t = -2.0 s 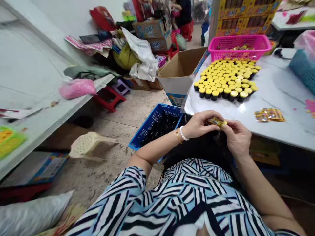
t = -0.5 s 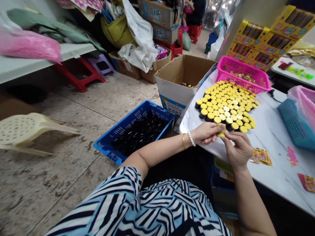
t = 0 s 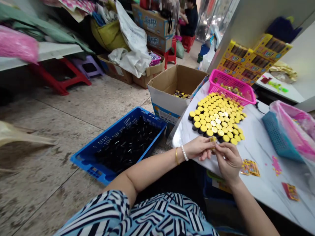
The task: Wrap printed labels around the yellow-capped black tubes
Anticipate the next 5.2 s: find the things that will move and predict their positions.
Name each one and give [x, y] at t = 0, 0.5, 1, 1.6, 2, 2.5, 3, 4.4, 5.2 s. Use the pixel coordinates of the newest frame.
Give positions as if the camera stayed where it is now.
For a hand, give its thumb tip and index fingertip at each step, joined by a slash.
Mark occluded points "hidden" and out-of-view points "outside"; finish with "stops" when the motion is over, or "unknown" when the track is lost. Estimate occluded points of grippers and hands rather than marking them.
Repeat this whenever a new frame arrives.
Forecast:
yellow-capped black tube with printed label: [213, 141] [241, 111] hidden hidden hidden hidden hidden hidden hidden
yellow printed label sleeve: hidden hidden [246, 167] [222, 152] [226, 153] [221, 156] [218, 153] stops
yellow-capped black tube: hidden hidden hidden hidden hidden hidden hidden [230, 158] [220, 155]
left hand: [219, 142]/[215, 151] [217, 138]/[218, 145] [223, 149]/[220, 152] [226, 146]/[222, 147] [220, 147]/[217, 145] [218, 154]/[217, 149] [219, 156]/[214, 151] [217, 149]/[216, 150] [226, 162]/[226, 153]
right hand: [217, 150]/[216, 147] [243, 111]/[244, 111] [251, 162]/[252, 161] [222, 154]/[226, 148] [231, 152]/[223, 155] [224, 156]/[219, 159] [216, 157]/[213, 158] [229, 160]/[234, 154] [221, 163]/[227, 154]

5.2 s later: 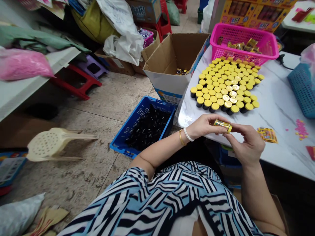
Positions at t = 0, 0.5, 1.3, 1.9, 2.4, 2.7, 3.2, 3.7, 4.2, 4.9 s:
yellow printed label sleeve: [222, 125] [220, 126] [224, 126] [225, 130] [228, 129] [225, 130] [221, 128] hidden hidden hidden
yellow-capped black tube: [224, 126] [222, 127] [225, 128] [226, 132] [228, 131] [225, 131] [221, 129] hidden hidden hidden
yellow printed label sleeve: hidden hidden hidden hidden hidden hidden hidden hidden [256, 134] [233, 130]
left hand: [229, 132]/[231, 123] [224, 126]/[223, 121] [227, 122]/[225, 129] [228, 121]/[223, 131] [234, 125]/[228, 131] [230, 121]/[225, 129] [224, 118]/[221, 129] [219, 115]/[223, 119] [231, 123]/[229, 126] [226, 126]/[225, 122]
right hand: [226, 134]/[232, 125] [224, 132]/[226, 122] [226, 133]/[229, 128] [228, 137]/[236, 129] [228, 134]/[233, 126] [227, 134]/[232, 133] [223, 133]/[225, 124] [294, 42]/[287, 42] [255, 136]/[255, 137] [235, 128]/[232, 131]

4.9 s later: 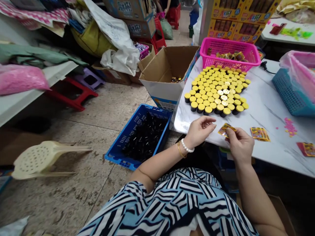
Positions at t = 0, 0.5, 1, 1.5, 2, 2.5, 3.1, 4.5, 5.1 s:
yellow printed label sleeve: [227, 130] [222, 130] [213, 124] [209, 126] [208, 123] [210, 121] [210, 122] [209, 126] [208, 125]
yellow-capped black tube: hidden hidden [225, 111] [227, 112] [226, 114] [221, 123] [218, 126] hidden [208, 125]
left hand: [219, 126]/[218, 123] [220, 132]/[218, 129] [210, 127]/[209, 125] [206, 122]/[204, 124] [207, 121]/[206, 121] [210, 118]/[209, 120] [209, 118]/[209, 120] [214, 133]/[215, 124] [212, 132]/[213, 122]
right hand: [228, 128]/[226, 131] [221, 132]/[219, 132] [215, 126]/[215, 127] [226, 112]/[230, 115] [226, 113]/[232, 110] [226, 126]/[228, 119] [222, 131]/[225, 123] unknown

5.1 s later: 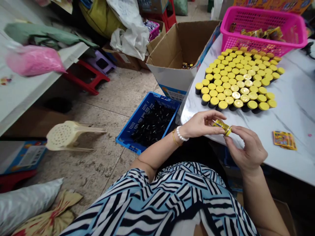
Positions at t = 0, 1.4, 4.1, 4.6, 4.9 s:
yellow printed label sleeve: hidden hidden [277, 135] [263, 135] [253, 135]
left hand: [227, 135]/[228, 122] [226, 125]/[223, 127] [228, 127]/[224, 124] unknown
right hand: [226, 138]/[233, 129] [225, 131]/[227, 125] [270, 142]/[272, 138] unknown

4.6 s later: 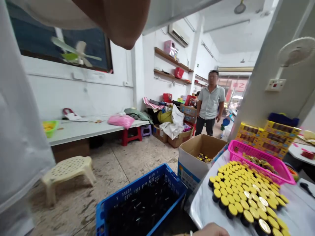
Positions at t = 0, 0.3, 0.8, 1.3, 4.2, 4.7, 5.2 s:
yellow printed label sleeve: outside outside outside outside hidden hidden [218, 206]

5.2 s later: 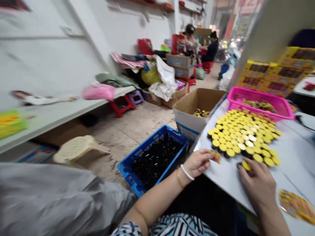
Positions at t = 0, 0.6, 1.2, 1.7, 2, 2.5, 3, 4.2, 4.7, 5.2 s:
yellow printed label sleeve: [215, 157] [228, 161] [233, 164] [227, 168] [228, 169] [228, 169] [230, 172] hidden hidden hidden
yellow-capped black tube: hidden [238, 166] [240, 170] [230, 171] [231, 171] [230, 170] [231, 173] hidden hidden hidden
yellow printed label sleeve: hidden hidden hidden hidden hidden hidden hidden [293, 196] [228, 182] [226, 178]
left hand: [218, 156]/[216, 158] [227, 159]/[223, 160] [227, 158]/[226, 152] [234, 177]/[234, 168] [234, 173]/[233, 168] [234, 172]/[234, 168] [233, 162]/[233, 167] [237, 168]/[235, 170] [232, 178]/[229, 179] [223, 178]/[224, 177]

